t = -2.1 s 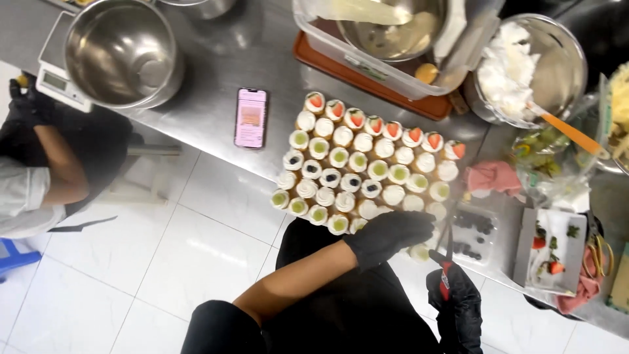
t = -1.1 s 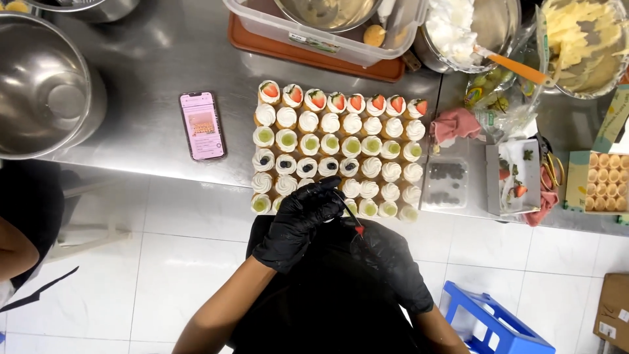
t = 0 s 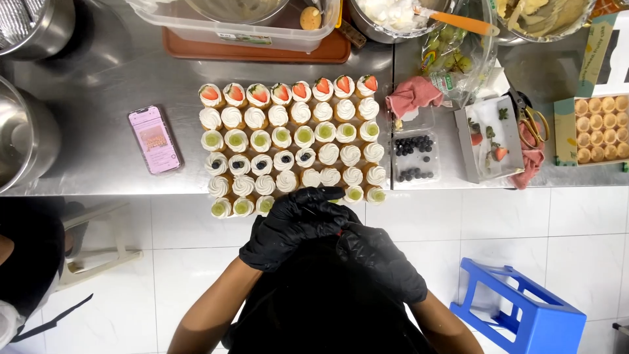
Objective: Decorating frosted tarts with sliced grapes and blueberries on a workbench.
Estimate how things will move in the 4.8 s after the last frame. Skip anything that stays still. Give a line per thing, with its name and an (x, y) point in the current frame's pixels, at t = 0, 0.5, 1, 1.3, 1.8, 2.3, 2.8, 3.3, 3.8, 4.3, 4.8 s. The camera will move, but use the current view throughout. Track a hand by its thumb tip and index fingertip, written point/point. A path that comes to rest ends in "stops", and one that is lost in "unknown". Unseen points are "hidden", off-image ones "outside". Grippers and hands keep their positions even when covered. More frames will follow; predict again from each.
red-handled paring knife: (339, 230) (350, 232) (401, 200) (415, 192) (435, 195) (433, 196) (422, 193) (442, 210) (454, 219) (450, 210) (425, 215)
left hand: (323, 214)/(332, 190) (318, 171)/(319, 158) (368, 197)/(369, 180) (395, 208)/(398, 191) (401, 136)/(406, 129) (371, 139)/(372, 123) (327, 168)/(326, 161) (329, 161)/(332, 152) (399, 183)/(404, 174) (423, 200)/(422, 189) (417, 201)/(414, 179)
right hand: (350, 245)/(339, 231) (369, 247)/(365, 238) (398, 214)/(396, 203) (403, 200)/(408, 191) (425, 203)/(426, 196) (423, 209)/(423, 201) (414, 206)/(413, 198) (430, 218)/(430, 210) (442, 225)/(441, 218) (451, 217)/(441, 213) (433, 227)/(424, 220)

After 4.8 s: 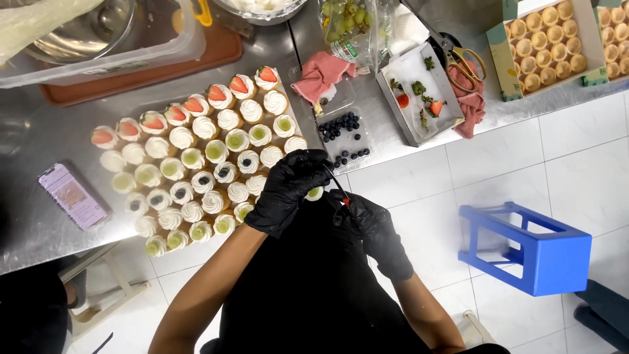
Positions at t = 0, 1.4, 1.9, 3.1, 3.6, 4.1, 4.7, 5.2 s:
red-handled paring knife: (341, 191) (319, 213) (343, 203) (378, 189) (379, 191) (372, 195) (384, 196) (364, 194)
blueberry: (328, 165) hidden hidden (272, 157) stops
left hand: (328, 178)/(322, 155) (272, 159)/(275, 149) (325, 142)/(330, 127) (347, 145)/(340, 149) (351, 156)/(356, 143) (350, 138)/(352, 126) (346, 129)/(344, 122) (337, 175)/(341, 160)
right hand: (349, 201)/(344, 195) (330, 222)/(325, 219) (355, 213)/(349, 210) (390, 202)/(378, 196) (389, 203)/(377, 199) (382, 205)/(370, 201) (393, 207)/(380, 202) (371, 205)/(361, 201)

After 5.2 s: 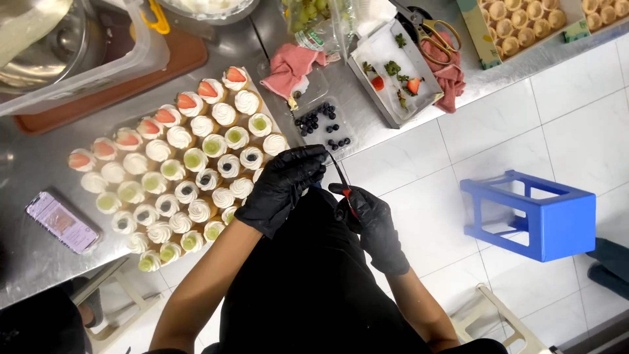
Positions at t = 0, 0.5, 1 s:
red-handled paring knife: (343, 182) (311, 201) (288, 215)
blueberry: (324, 155) (289, 177) (274, 199)
left hand: (314, 166)/(318, 150) (284, 194)/(285, 166) (251, 197)/(265, 167)
right hand: (351, 193)/(341, 189) (321, 211)/(316, 206) (293, 218)/(289, 218)

